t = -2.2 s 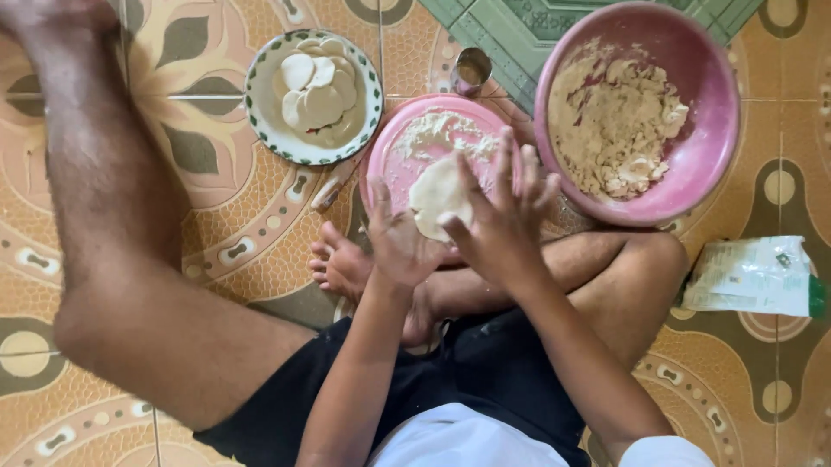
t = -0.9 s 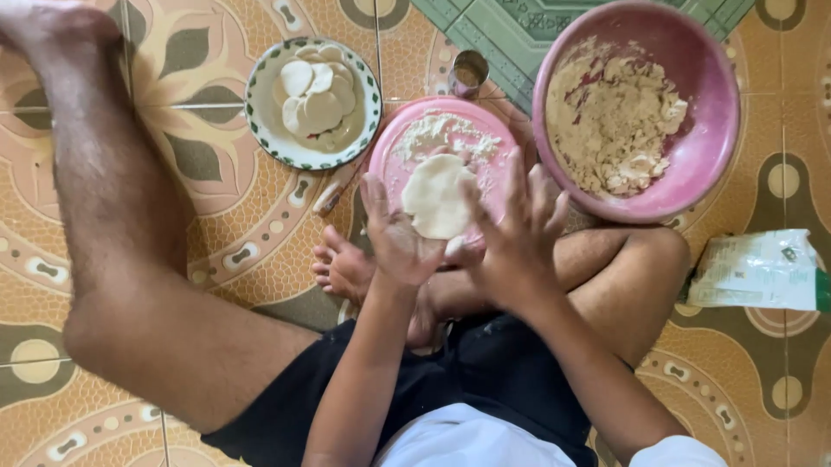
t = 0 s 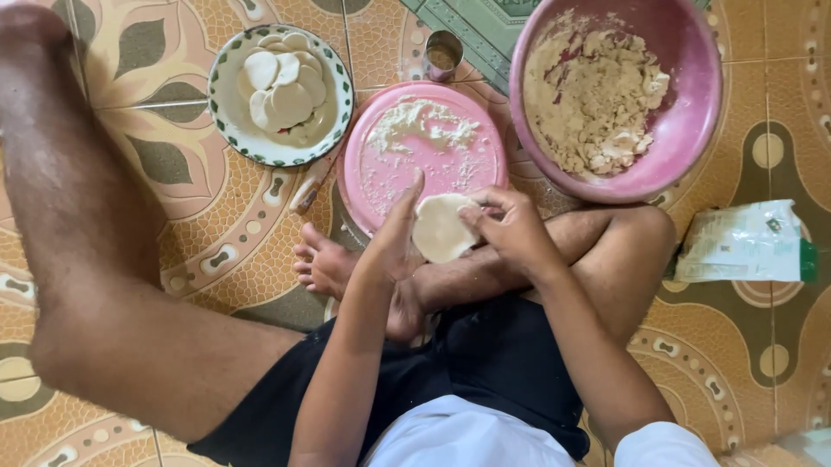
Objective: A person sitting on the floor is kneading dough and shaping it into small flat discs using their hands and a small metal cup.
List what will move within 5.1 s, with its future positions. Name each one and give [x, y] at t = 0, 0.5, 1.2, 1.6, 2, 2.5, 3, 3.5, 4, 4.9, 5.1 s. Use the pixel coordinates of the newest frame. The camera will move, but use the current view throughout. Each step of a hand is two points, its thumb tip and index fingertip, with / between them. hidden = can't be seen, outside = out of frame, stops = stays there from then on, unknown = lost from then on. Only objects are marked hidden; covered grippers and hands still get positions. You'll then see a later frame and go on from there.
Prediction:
flattened piece of white dough: [445, 227] [460, 192] [442, 199] [431, 193] [423, 193] [425, 207] [384, 196] [342, 180] [351, 185] [357, 184] [360, 182]
left hand: [409, 175]/[450, 206] [424, 168]/[459, 171] [436, 204]/[424, 180] [405, 195]/[394, 178] [415, 197]/[401, 180] [384, 165]/[384, 157] [330, 175]/[383, 156] [288, 169]/[338, 145] [297, 177]/[336, 158] [309, 165]/[348, 147] [382, 196]/[332, 160]
right hand: [459, 219]/[462, 210] [433, 244]/[448, 210] [466, 189]/[469, 187] [456, 195]/[471, 170] [433, 202]/[449, 177] [421, 206]/[421, 194] [449, 162]/[453, 155] [404, 133]/[417, 139] [436, 180]/[446, 180] [389, 251]/[402, 203] [433, 220]/[453, 168]

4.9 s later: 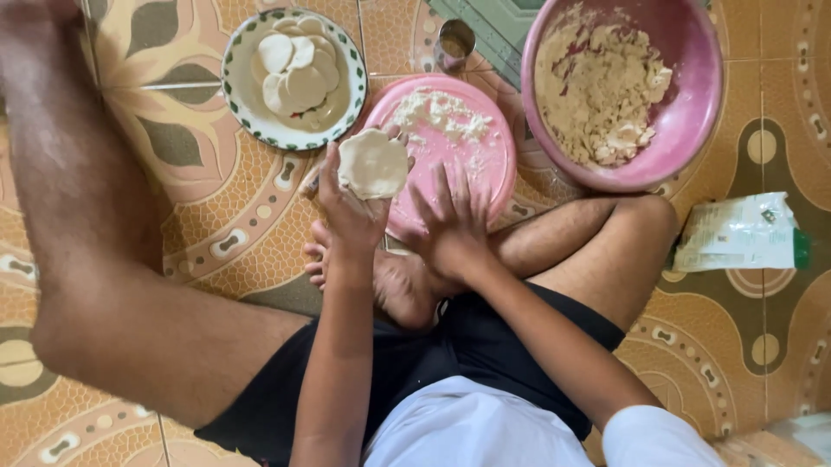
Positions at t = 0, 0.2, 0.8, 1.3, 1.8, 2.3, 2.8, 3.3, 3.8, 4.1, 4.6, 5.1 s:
flattened piece of white dough: [371, 163] [375, 160] [370, 164] [382, 171] [458, 199] [456, 184] [434, 179] stops
small wooden rolling pin: [313, 179] [313, 179] [313, 179] [313, 179] [313, 179] [313, 179] [342, 145] [349, 160] [417, 179] [446, 201] [426, 145] [425, 142]
left hand: [322, 143]/[361, 125] [396, 177]/[346, 137] [325, 144]/[364, 125] [372, 150]/[383, 124] [446, 158]/[451, 146] [434, 176]/[431, 171] [339, 178]/[324, 159] [339, 196]/[329, 199] [366, 229]/[368, 213] [395, 224]/[415, 198] [410, 127]/[390, 87] [419, 125]/[388, 87]
right hand: [400, 233]/[413, 185] [446, 202]/[467, 150] [388, 233]/[397, 189] [452, 241]/[466, 197] [470, 193]/[470, 190] [476, 170]/[476, 166] [468, 180]/[470, 165] [470, 175]/[474, 174] [502, 154]/[503, 145] [457, 177]/[458, 140] [427, 110]/[443, 66] [427, 116]/[446, 69]

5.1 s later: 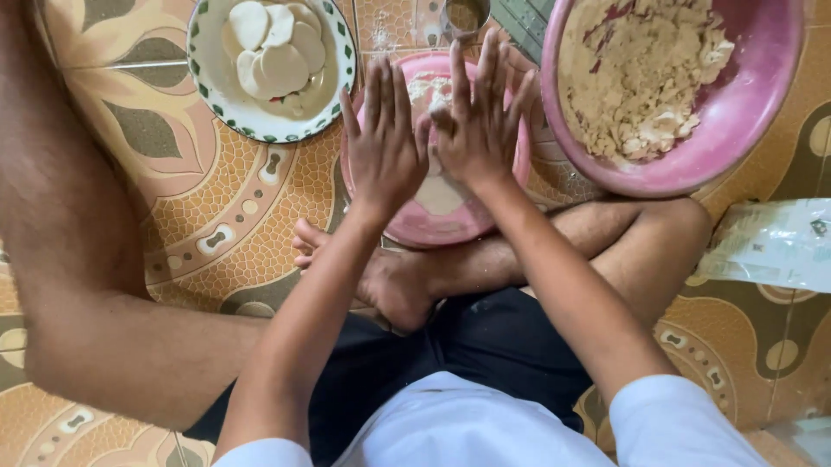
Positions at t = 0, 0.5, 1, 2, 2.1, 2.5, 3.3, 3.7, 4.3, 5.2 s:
small wooden rolling pin: [430, 160] [435, 165] [427, 124] [433, 167] [431, 172] [434, 184] [433, 216] [430, 217] [400, 164] [338, 147]
left hand: [426, 115]/[392, 69] [427, 121]/[395, 76] [416, 72]/[380, 27] [428, 126]/[392, 81] [430, 142]/[394, 97] [432, 147]/[402, 104] [436, 225]/[415, 183] [434, 215]/[417, 170] [367, 194]/[370, 177] [417, 170]/[412, 151]
right hand: [436, 105]/[460, 48] [441, 111]/[468, 58] [426, 70]/[452, 7] [431, 124]/[457, 62] [429, 136]/[453, 81] [434, 134]/[457, 81] [439, 217]/[454, 163] [444, 205]/[456, 142] [544, 202]/[543, 136] [447, 178]/[463, 146]

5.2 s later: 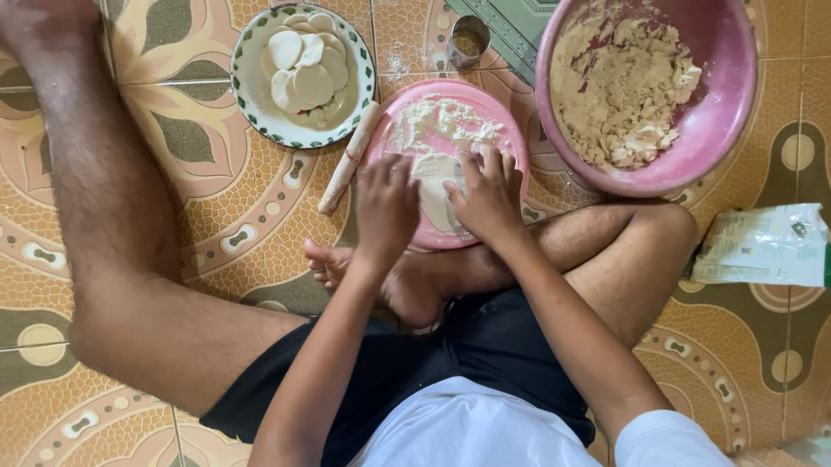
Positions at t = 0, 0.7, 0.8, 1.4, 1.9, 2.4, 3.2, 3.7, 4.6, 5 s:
small wooden rolling pin: [349, 158] [349, 158] [349, 158] [349, 158] [349, 158] [349, 158] [349, 158] [346, 154] [424, 209] [419, 168]
left hand: [418, 177]/[413, 160] [423, 178]/[412, 161] [424, 183]/[413, 165] [422, 189]/[422, 167] [424, 192]/[424, 165] [430, 207]/[430, 162] [428, 195]/[424, 191] [344, 185]/[330, 175] [411, 218]/[411, 200] [412, 143]/[391, 108]
right hand: [446, 185]/[460, 156] [456, 183]/[462, 177] [453, 186]/[461, 178] [453, 193]/[459, 189] [452, 190]/[457, 188] [448, 194]/[456, 193] [467, 187]/[470, 178] [482, 176]/[484, 171] [437, 184]/[448, 143] [421, 136]/[438, 87]

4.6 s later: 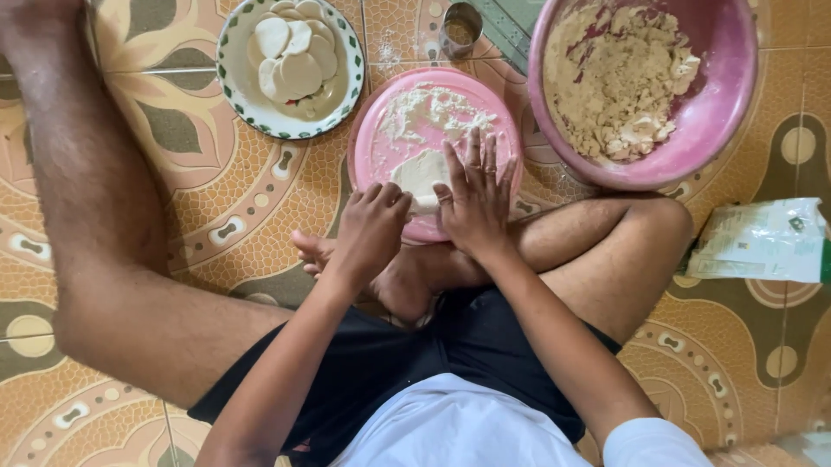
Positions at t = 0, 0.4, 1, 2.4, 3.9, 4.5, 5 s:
flattened piece of white dough: [425, 180] [425, 180] [425, 180] [425, 180] [425, 180] [425, 180] [436, 194]
small wooden rolling pin: [422, 208] [417, 165] [413, 153] [425, 215] [427, 225] [349, 154] [343, 158]
left hand: [409, 216]/[409, 199] [410, 140]/[387, 105] [407, 126]/[380, 86] [418, 183]/[390, 144] [414, 233]/[408, 213] [353, 170]/[340, 164] [420, 185]/[399, 156]
right hand: [435, 182]/[445, 141] [419, 133]/[435, 83] [425, 124]/[442, 73] [425, 186]/[444, 140] [493, 200]/[483, 152] [487, 190]/[482, 160] [446, 187]/[462, 152]

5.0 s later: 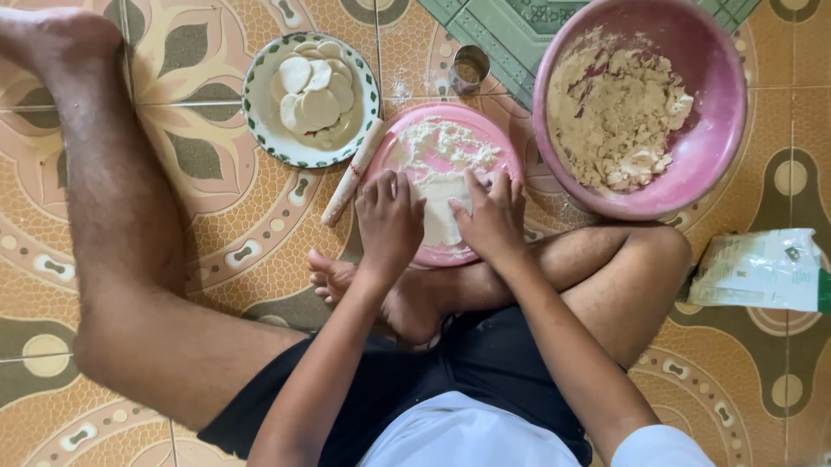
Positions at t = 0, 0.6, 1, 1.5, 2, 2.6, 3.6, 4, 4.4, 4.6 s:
left hand: [425, 202]/[405, 172] [429, 201]/[409, 189] [425, 193]/[414, 189] [426, 194]/[420, 190] [427, 200]/[419, 190] [421, 206]/[420, 191] [421, 211]/[421, 192] [420, 212]/[420, 192] [424, 215]/[424, 195] [423, 219]/[426, 199]
right hand: [449, 203]/[466, 171] [451, 198]/[462, 183] [450, 196]/[450, 182] [443, 196]/[444, 183] [447, 199]/[449, 191] [455, 205]/[452, 193] [462, 205]/[453, 191] [459, 210]/[448, 195] [455, 214]/[458, 209] [461, 221]/[462, 216]

